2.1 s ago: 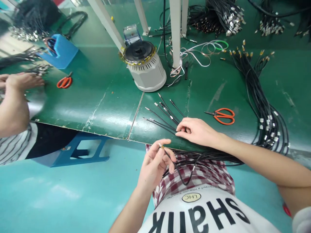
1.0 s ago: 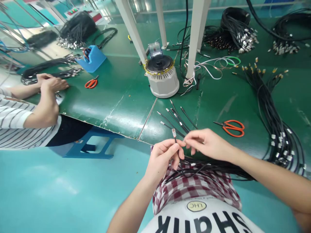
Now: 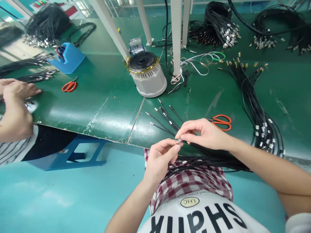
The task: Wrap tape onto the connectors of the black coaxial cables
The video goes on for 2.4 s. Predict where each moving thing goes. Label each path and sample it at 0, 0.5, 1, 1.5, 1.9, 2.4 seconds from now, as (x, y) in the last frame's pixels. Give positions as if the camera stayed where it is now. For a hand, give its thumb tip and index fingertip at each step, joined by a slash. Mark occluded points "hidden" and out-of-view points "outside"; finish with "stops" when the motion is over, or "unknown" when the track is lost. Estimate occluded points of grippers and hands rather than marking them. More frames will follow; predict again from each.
orange-handled scissors: (220, 122) (219, 122) (218, 142) (222, 152) (223, 153) (227, 158)
black coaxial cable: (173, 154) (178, 150) (182, 154) (184, 159) (184, 161) (185, 162)
left hand: (181, 146)/(181, 145) (189, 148)/(191, 144) (190, 152)/(192, 150) (192, 156)/(196, 154) (194, 158)/(198, 157) (194, 160)/(200, 159)
right hand: (180, 138)/(176, 140) (224, 125)/(218, 122) (217, 147)/(214, 141) (217, 155)/(228, 149) (218, 156)/(231, 153) (218, 163)/(235, 157)

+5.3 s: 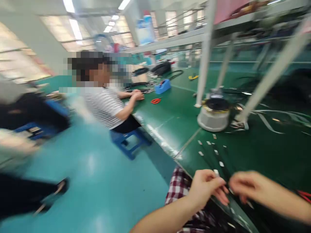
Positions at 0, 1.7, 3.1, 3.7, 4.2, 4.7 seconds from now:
black coaxial cable: (227, 197) (243, 214) (257, 231) stops
left hand: (229, 183)/(226, 188) (235, 180)/(234, 183) (252, 201)/(247, 186) stops

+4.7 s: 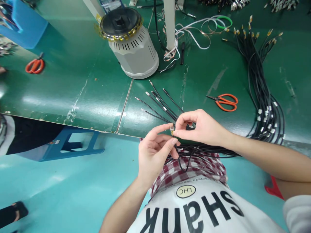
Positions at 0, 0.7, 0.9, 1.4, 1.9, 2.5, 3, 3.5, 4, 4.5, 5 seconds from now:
black coaxial cable: (180, 164) (178, 166) (178, 165) (179, 165) (176, 165) (175, 169) (167, 171) hidden hidden hidden hidden
black coaxial cable: hidden hidden hidden hidden hidden hidden hidden (155, 128) (171, 148) (172, 138) (159, 118)
small yellow tape piece: (172, 132) (170, 131) (170, 130) (170, 132) (168, 133) (161, 136) hidden hidden hidden hidden hidden
long white tape backing strip: (192, 38) (192, 38) (192, 38) (192, 38) (192, 38) (192, 38) (192, 38) (192, 38) (192, 38) (192, 38) (189, 30)
left hand: (177, 139)/(172, 127) (173, 135)/(170, 132) (176, 137)/(171, 139) (174, 137)/(172, 139) (174, 139)/(169, 141) (164, 142)/(166, 141) (147, 148)/(146, 158) (141, 126)/(148, 117) (172, 132)/(175, 133) (169, 115)/(175, 121) (160, 103)/(165, 110)
right hand: (176, 134)/(179, 136) (174, 134)/(174, 134) (173, 132)/(174, 132) (171, 132)/(169, 131) (169, 133)/(171, 133) (165, 127)/(167, 129) (164, 121)/(167, 122) (167, 143)/(164, 136) (174, 126)/(176, 125) (187, 62)/(185, 69) (191, 22)/(190, 27)

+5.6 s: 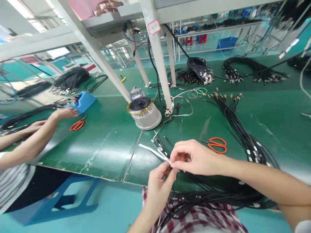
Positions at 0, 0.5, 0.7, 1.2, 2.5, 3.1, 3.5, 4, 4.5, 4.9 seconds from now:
black coaxial cable: (170, 178) (148, 198) (142, 202) (144, 197) (157, 195) (159, 192) (159, 192) (166, 193) (169, 183) (168, 184)
long white tape backing strip: (173, 116) (166, 125) (162, 132) (183, 128) (170, 142) (165, 145) (169, 148) stops
left hand: (177, 168)/(177, 170) (144, 193)/(149, 192) (129, 196)/(135, 193) (136, 188)/(134, 181) (168, 182)/(169, 184) (167, 181)/(167, 173) (168, 181)/(167, 178) (166, 176)/(170, 177) (170, 177)/(169, 166) (166, 175)/(169, 168)
right hand: (174, 161)/(173, 161) (161, 152)/(147, 153) (165, 150)/(163, 152) (186, 140)/(185, 138) (178, 189)/(178, 189) (174, 183)/(170, 183) (173, 181)/(169, 181) (178, 170)/(178, 172) (173, 172)/(173, 175) (174, 173)/(173, 175)

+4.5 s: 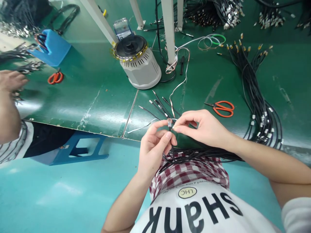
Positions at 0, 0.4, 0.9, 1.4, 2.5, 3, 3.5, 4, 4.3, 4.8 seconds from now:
left hand: (171, 134)/(171, 122) (167, 131)/(171, 124) (166, 130)/(173, 130) (173, 135)/(170, 125) (174, 137)/(173, 125) (175, 137)/(174, 125) (175, 139)/(171, 128) (173, 139)/(170, 130) stops

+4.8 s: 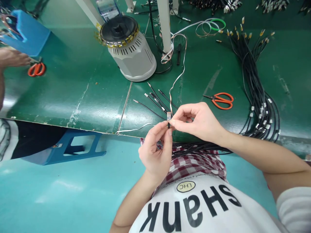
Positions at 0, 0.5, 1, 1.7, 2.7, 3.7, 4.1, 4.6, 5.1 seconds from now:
left hand: (169, 133)/(166, 123) (169, 126)/(167, 121) (167, 125)/(167, 122) (169, 128)/(165, 127) (165, 125)/(166, 132) (166, 127)/(166, 130) (165, 125)/(168, 133) (164, 126)/(169, 135) (169, 126)/(172, 134)
right hand: (172, 124)/(173, 126) (171, 123)/(171, 126) (172, 121)/(173, 124) (172, 123)/(171, 124) (168, 121)/(167, 122) (167, 122)/(166, 124) (166, 122)/(165, 123) (167, 124)/(165, 123) (169, 126)/(167, 126)

